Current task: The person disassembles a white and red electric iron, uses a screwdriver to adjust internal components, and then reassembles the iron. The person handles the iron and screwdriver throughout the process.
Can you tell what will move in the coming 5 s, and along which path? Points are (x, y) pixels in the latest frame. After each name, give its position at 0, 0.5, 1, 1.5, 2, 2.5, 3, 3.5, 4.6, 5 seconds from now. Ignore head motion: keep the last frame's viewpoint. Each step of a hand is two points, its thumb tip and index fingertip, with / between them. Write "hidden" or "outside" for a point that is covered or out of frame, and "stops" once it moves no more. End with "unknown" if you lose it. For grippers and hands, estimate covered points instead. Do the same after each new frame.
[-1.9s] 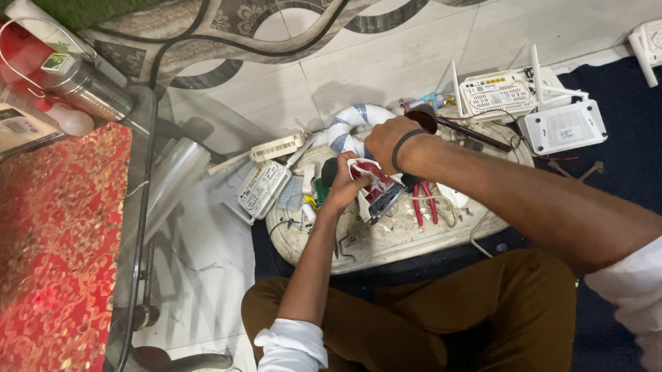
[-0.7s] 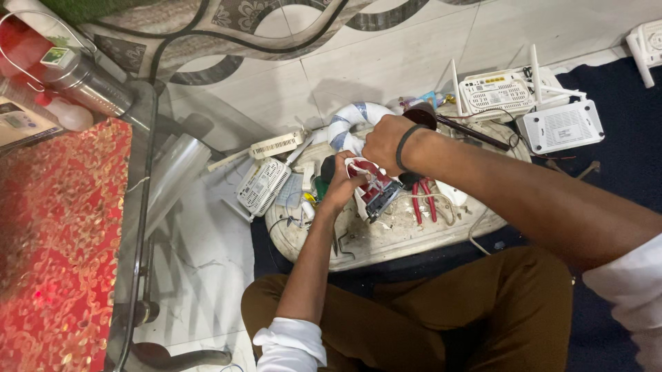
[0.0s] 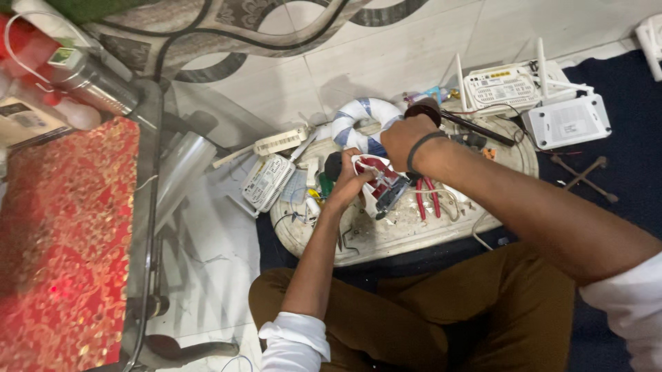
green-handled screwdriver: hidden (391, 154) (389, 156) (387, 156) (376, 158) (377, 159) (389, 165) (394, 164) (410, 163) (406, 164)
left hand: (375, 171)/(361, 153) (381, 171)/(367, 148) (371, 180)/(359, 161) (373, 181)/(357, 161) (369, 186)/(354, 169) (366, 185)/(358, 163) (373, 191)/(364, 163) (378, 188)/(368, 161) (373, 186)/(368, 159) (372, 186)/(364, 159)
right hand: (399, 158)/(400, 151) (381, 164)/(390, 154) (381, 177)/(389, 155) (382, 178)/(388, 156) (374, 179)/(374, 154) (373, 180)/(381, 163) (381, 187)/(391, 169) (383, 186)/(395, 169) (412, 172)/(406, 164) (409, 172)/(402, 164)

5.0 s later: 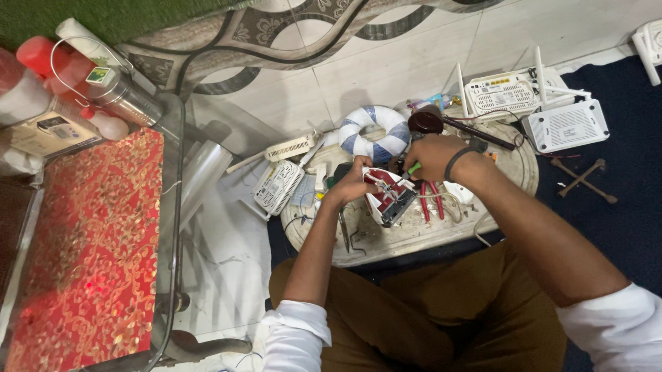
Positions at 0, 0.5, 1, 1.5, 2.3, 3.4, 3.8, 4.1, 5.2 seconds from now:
right hand: (415, 178)/(409, 170) (405, 174)/(411, 166) (400, 168)/(406, 160) (400, 178)/(397, 171) (402, 173)/(403, 165) (392, 160)/(395, 160) (399, 159)/(402, 160) (405, 172)/(403, 164) (395, 159)/(395, 157)

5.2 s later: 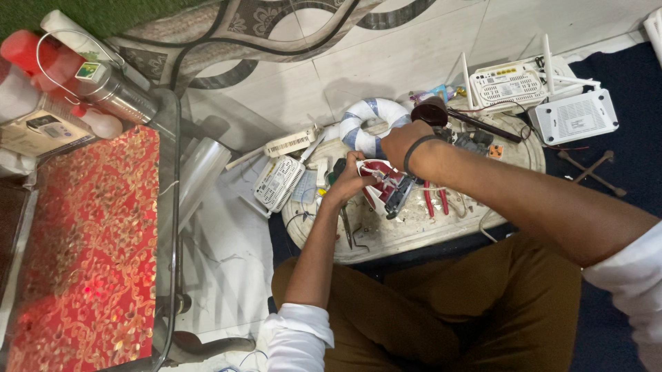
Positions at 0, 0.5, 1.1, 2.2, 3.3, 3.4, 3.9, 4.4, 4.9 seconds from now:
right hand: (396, 156)/(397, 154) (389, 165)/(390, 157) (390, 158)/(393, 157) (419, 166)/(417, 158) (401, 176)/(404, 159) (408, 166)/(411, 158) (411, 167)/(413, 154) (411, 167)/(410, 156) (406, 169)/(409, 161)

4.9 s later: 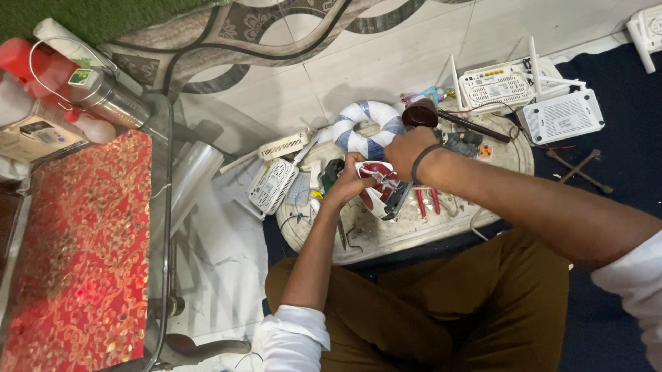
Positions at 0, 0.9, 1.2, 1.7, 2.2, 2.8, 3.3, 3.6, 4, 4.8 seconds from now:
right hand: (401, 169)/(403, 162) (401, 177)/(397, 164) (407, 179)/(406, 170) (395, 170)/(402, 170) (396, 174)/(399, 162) (382, 169)/(386, 168) (398, 175)/(398, 164) (392, 164)/(393, 160) (397, 174)/(401, 160) (385, 160)/(388, 158)

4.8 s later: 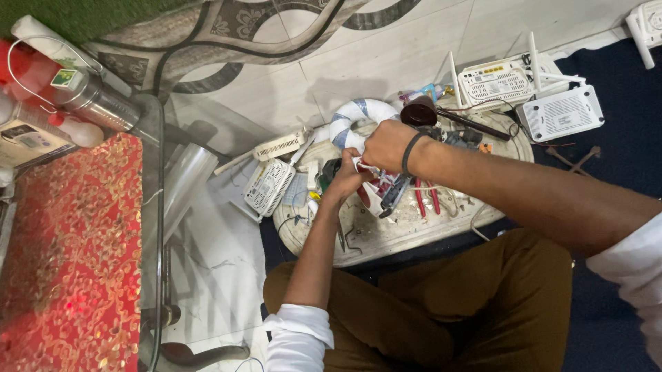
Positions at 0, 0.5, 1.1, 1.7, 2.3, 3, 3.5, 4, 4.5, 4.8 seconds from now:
left hand: (373, 176)/(359, 157) (377, 176)/(360, 156) (375, 176)/(358, 157) (371, 173)/(354, 155) (372, 175)/(356, 156) (373, 173)/(357, 154) (376, 171)/(361, 152) (381, 175)/(365, 153) (386, 173)/(371, 154) (375, 174)/(360, 155)
right hand: (380, 158)/(383, 156) (378, 174)/(378, 156) (383, 161)/(390, 159) (394, 172)/(393, 160) (388, 166)/(390, 163) (393, 163)/(397, 156) (399, 169)/(404, 165) (400, 172)/(397, 159) (409, 172)/(408, 160) (399, 162)/(403, 160)

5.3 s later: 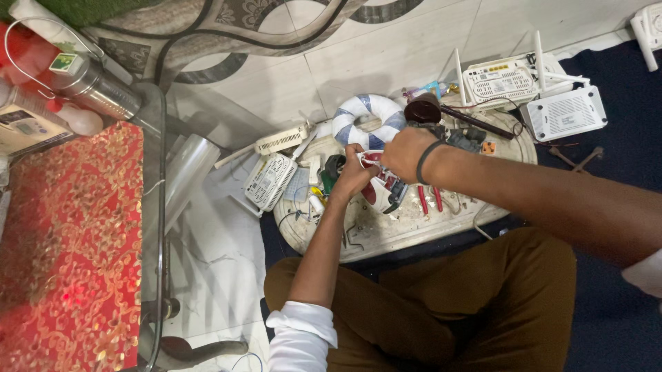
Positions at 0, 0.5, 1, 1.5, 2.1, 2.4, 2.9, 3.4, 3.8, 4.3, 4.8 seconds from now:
right hand: (404, 170)/(403, 164) (401, 166)/(401, 157) (394, 163)/(397, 159) (400, 169)/(400, 156) (406, 157)/(403, 152) (406, 165)/(413, 162) (403, 166)/(408, 153) (397, 172)/(405, 169) (397, 165)/(397, 158) (398, 162)/(402, 148) (393, 150)/(408, 142)

